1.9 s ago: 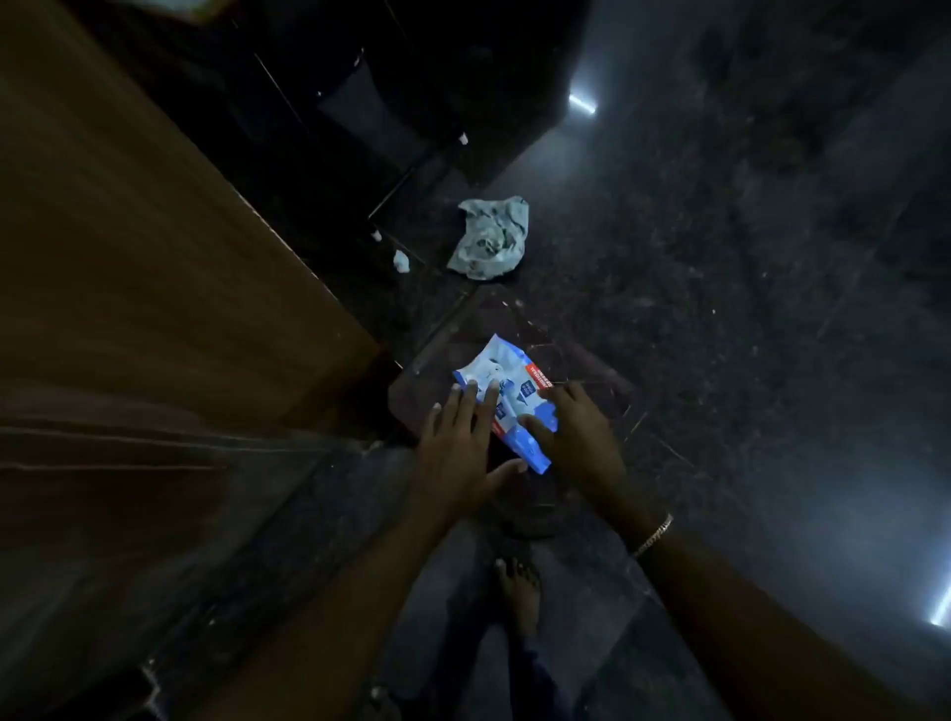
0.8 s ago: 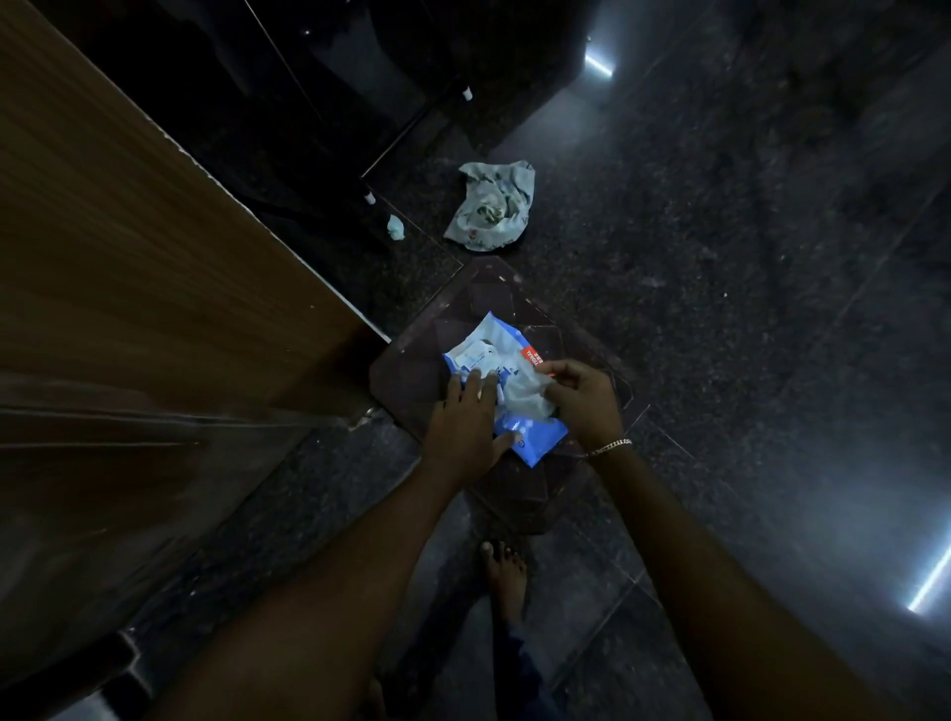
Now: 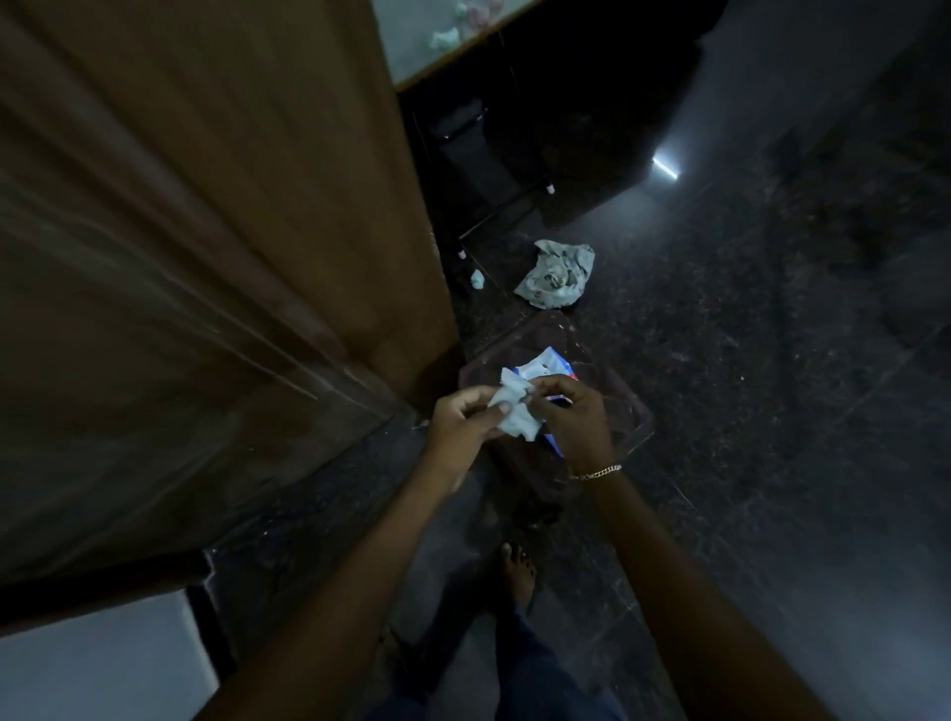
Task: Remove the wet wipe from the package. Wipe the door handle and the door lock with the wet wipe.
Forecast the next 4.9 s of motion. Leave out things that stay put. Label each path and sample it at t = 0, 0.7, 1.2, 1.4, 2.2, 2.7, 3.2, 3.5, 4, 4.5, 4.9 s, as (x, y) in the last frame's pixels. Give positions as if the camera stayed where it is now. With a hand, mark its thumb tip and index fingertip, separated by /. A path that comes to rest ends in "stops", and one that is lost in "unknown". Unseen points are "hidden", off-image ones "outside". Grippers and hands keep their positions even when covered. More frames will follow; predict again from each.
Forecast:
white wet wipe: (516, 406) (90, 574) outside outside outside outside outside outside outside outside outside
left hand: (508, 409)/(511, 399) (64, 583)/(79, 564) outside outside outside outside outside outside outside outside outside
right hand: (533, 407)/(528, 398) (79, 586)/(92, 563) outside outside outside outside outside outside outside outside outside

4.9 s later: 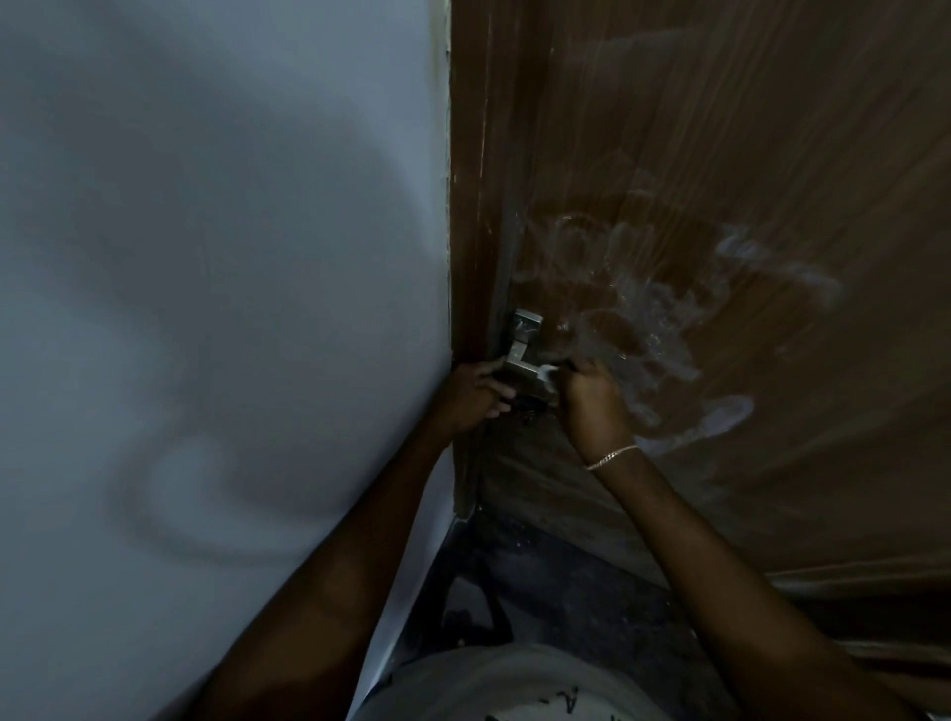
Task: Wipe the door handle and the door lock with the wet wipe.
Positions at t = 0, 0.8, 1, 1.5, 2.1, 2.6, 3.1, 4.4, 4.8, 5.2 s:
white wet wipe: (547, 375) (497, 357) (512, 360) (504, 350) (519, 362) (552, 395) (559, 378) (517, 321) (509, 318) (517, 339)
left hand: (500, 395)/(502, 365) (502, 397)/(508, 377) (502, 396)/(508, 374) (506, 397)/(513, 379) (505, 385)/(513, 375) (499, 397)/(508, 382) (506, 388)/(507, 362) (504, 389)/(515, 380) stops
right hand: (555, 393)/(548, 380) (503, 370)/(500, 345) (526, 388)/(519, 355) (514, 371)/(509, 343) (528, 393)/(523, 362) (565, 407)/(561, 392) (567, 390)/(565, 375) (536, 341)/(534, 331) (530, 341)/(525, 329) (539, 358)/(534, 348)

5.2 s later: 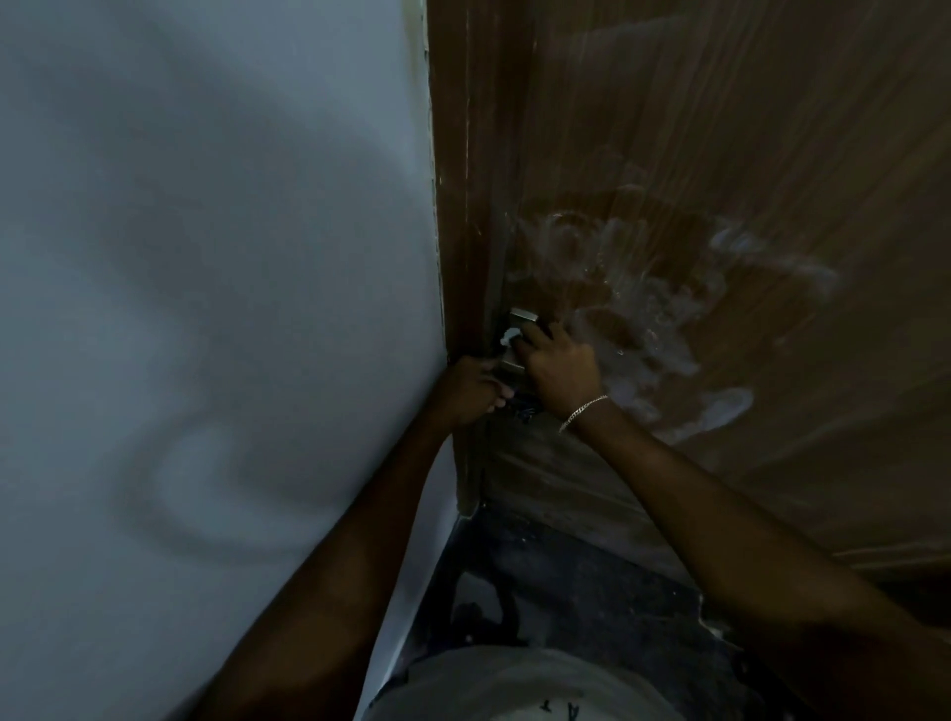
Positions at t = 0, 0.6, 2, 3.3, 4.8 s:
white wet wipe: (511, 337) (506, 331) (517, 387) hidden (555, 388)
left hand: (501, 386)/(512, 375) (504, 380)/(516, 382) (501, 382)/(507, 357) (499, 382)/(506, 353) (494, 386)/(504, 368)
right hand: (533, 356)/(529, 346) (528, 350)/(523, 338) (525, 389)/(524, 382) (515, 372)/(510, 375) (574, 406)/(565, 381)

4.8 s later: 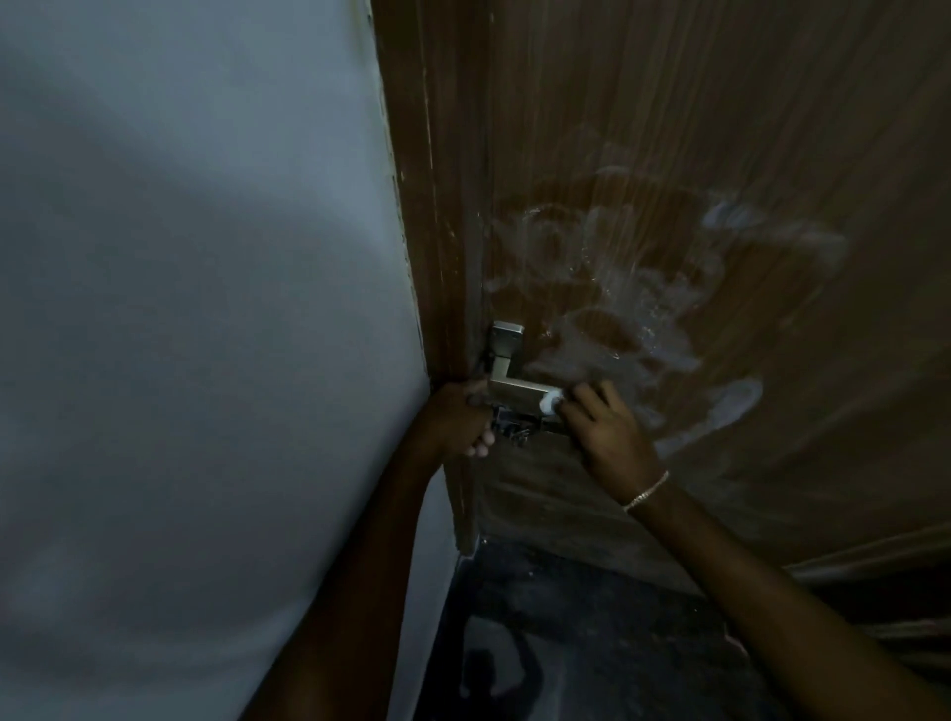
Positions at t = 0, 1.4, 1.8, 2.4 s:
white wet wipe: (551, 403) (567, 438) (561, 442) (510, 436)
left hand: (485, 408)/(493, 388) (517, 464)/(506, 442) (508, 456)/(507, 442) (495, 458)/(500, 454)
right hand: (574, 420)/(562, 394) (579, 451)/(572, 437) (574, 450)/(567, 440) (521, 453)/(515, 442)

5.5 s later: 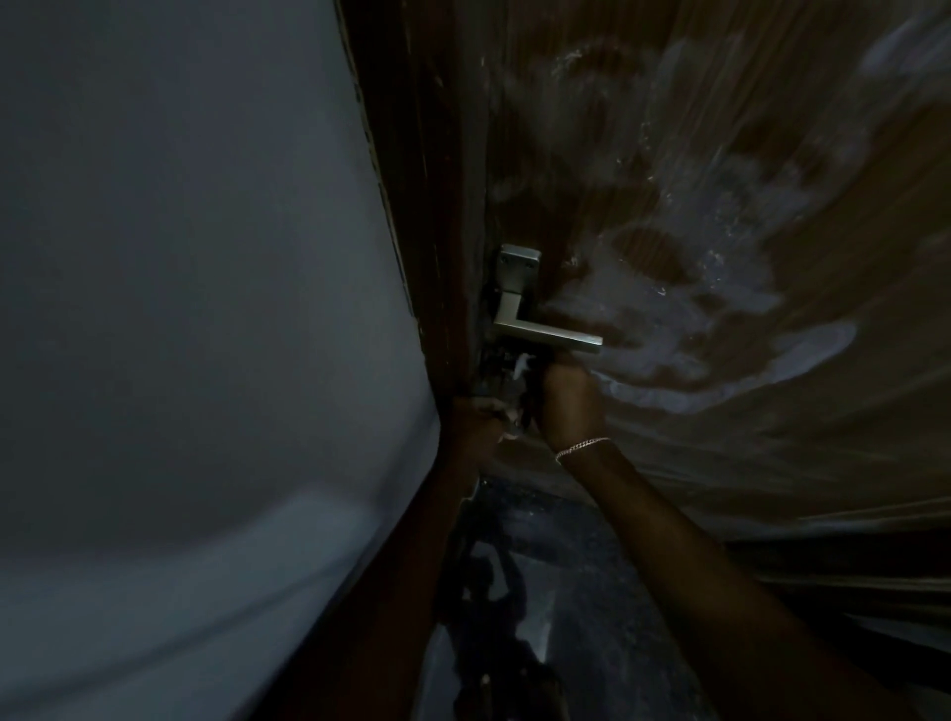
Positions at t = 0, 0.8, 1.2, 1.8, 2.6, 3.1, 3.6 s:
white wet wipe: (522, 366) (496, 361) (501, 363) (509, 368) (558, 376) (554, 379) (575, 386)
right hand: (541, 394)/(534, 388) (520, 379)/(515, 374) unknown

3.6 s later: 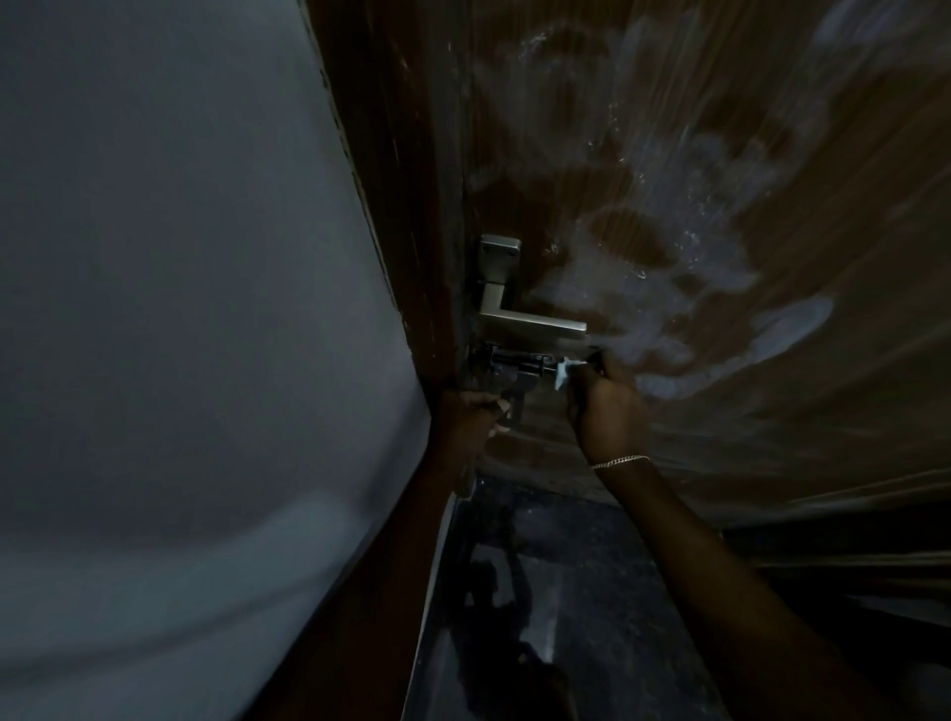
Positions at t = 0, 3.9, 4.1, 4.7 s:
right hand: (577, 385)/(575, 377) (559, 386)/(551, 373) (579, 385)/(574, 377) (563, 381)/(559, 373)

